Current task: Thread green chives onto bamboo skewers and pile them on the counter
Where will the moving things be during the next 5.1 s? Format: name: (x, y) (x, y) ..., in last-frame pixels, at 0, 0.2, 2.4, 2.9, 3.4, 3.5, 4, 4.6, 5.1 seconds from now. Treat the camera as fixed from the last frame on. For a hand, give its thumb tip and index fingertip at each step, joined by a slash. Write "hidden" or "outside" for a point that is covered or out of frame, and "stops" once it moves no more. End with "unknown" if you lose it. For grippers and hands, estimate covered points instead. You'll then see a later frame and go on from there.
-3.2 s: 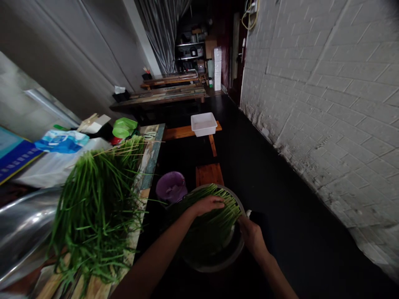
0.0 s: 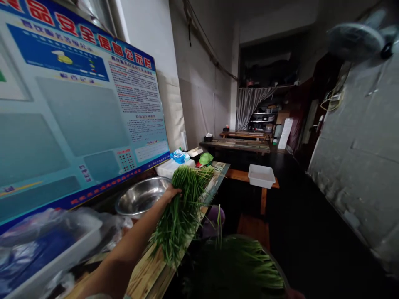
left hand: (183, 190)/(182, 187) (182, 191)/(176, 182) outside (226, 294)/outside outside (224, 291)/(229, 292) outside outside outside

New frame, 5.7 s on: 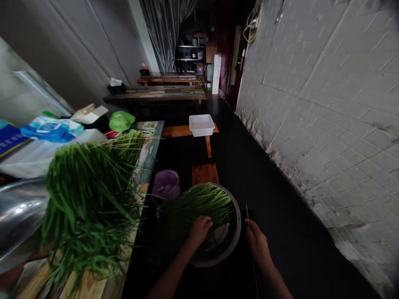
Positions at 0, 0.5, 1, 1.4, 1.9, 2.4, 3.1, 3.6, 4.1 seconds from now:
bamboo skewer: (249, 226) (240, 237) (241, 234) (234, 224) (232, 227) (232, 236) (237, 232) (233, 225) (231, 224)
skewered bunch of green chives: hidden hidden (210, 225) (211, 226) (210, 229) (212, 243) (219, 239) (217, 237) (217, 237)
left hand: (210, 223)/(213, 223) (220, 218)/(221, 219) (224, 211)/(223, 212) (227, 210)/(229, 213) (227, 212)/(229, 218) (232, 235)/(228, 242) (218, 215)/(220, 215) (228, 209)/(229, 215) (227, 210)/(228, 214)
right hand: (248, 226)/(244, 220) (243, 242)/(236, 238) (245, 241)/(238, 237) (237, 233)/(231, 230) (236, 235)/(229, 231) (233, 236)/(229, 243) (237, 236)/(234, 242) (235, 230)/(230, 235) (234, 229)/(229, 235)

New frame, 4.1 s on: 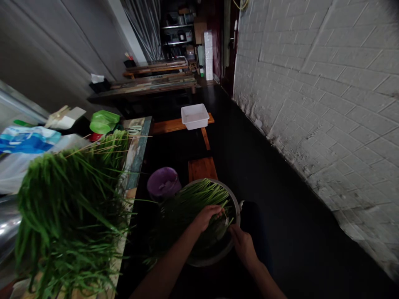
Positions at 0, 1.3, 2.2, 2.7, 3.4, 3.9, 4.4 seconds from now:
bamboo skewer: (228, 222) (233, 228) (229, 224) (229, 225) (232, 229) (231, 221) (230, 221)

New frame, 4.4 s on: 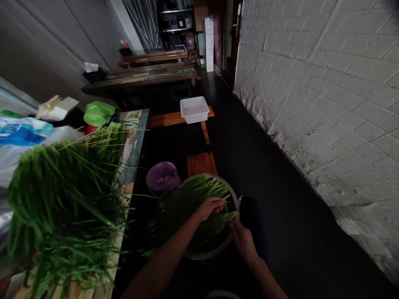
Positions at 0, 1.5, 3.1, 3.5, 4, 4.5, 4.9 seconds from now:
bamboo skewer: (229, 217) (232, 218) (233, 224) (234, 226) (230, 220) stops
skewered bunch of green chives: (214, 227) (215, 221) (217, 233) (217, 235) (215, 233) stops
left hand: (225, 202)/(226, 204) (227, 209)/(227, 213) (210, 216)/(212, 217) (208, 215)/(210, 214) (218, 202)/(218, 205) (221, 200)/(223, 204) (220, 201)/(222, 205)
right hand: (232, 225)/(227, 227) (234, 225)/(231, 233) (234, 232)/(230, 235) (234, 234)/(231, 238) (232, 229)/(230, 236) stops

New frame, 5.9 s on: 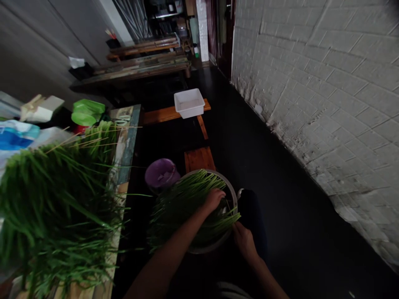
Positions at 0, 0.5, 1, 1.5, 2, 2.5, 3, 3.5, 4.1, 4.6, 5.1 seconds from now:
bamboo skewer: (232, 215) (232, 216) (230, 214) (228, 212) stops
skewered bunch of green chives: (217, 226) (217, 228) (215, 226) (214, 224) (214, 222) (212, 219) stops
left hand: (222, 197)/(226, 197) (217, 188)/(217, 187) (214, 188)/(217, 187) (218, 192)/(220, 196) (218, 193)/(220, 199) (221, 202)/(223, 202) (207, 189)/(209, 190) (217, 191)/(220, 193) (219, 191)/(220, 195) (209, 187)/(211, 187) (203, 184)/(204, 183)
right hand: (233, 223)/(231, 233) (233, 225)/(231, 231) (232, 224)/(230, 232) (230, 220)/(229, 227) (230, 220)/(228, 227) (228, 215)/(226, 223) (231, 218)/(229, 227) (228, 216)/(227, 224) stops

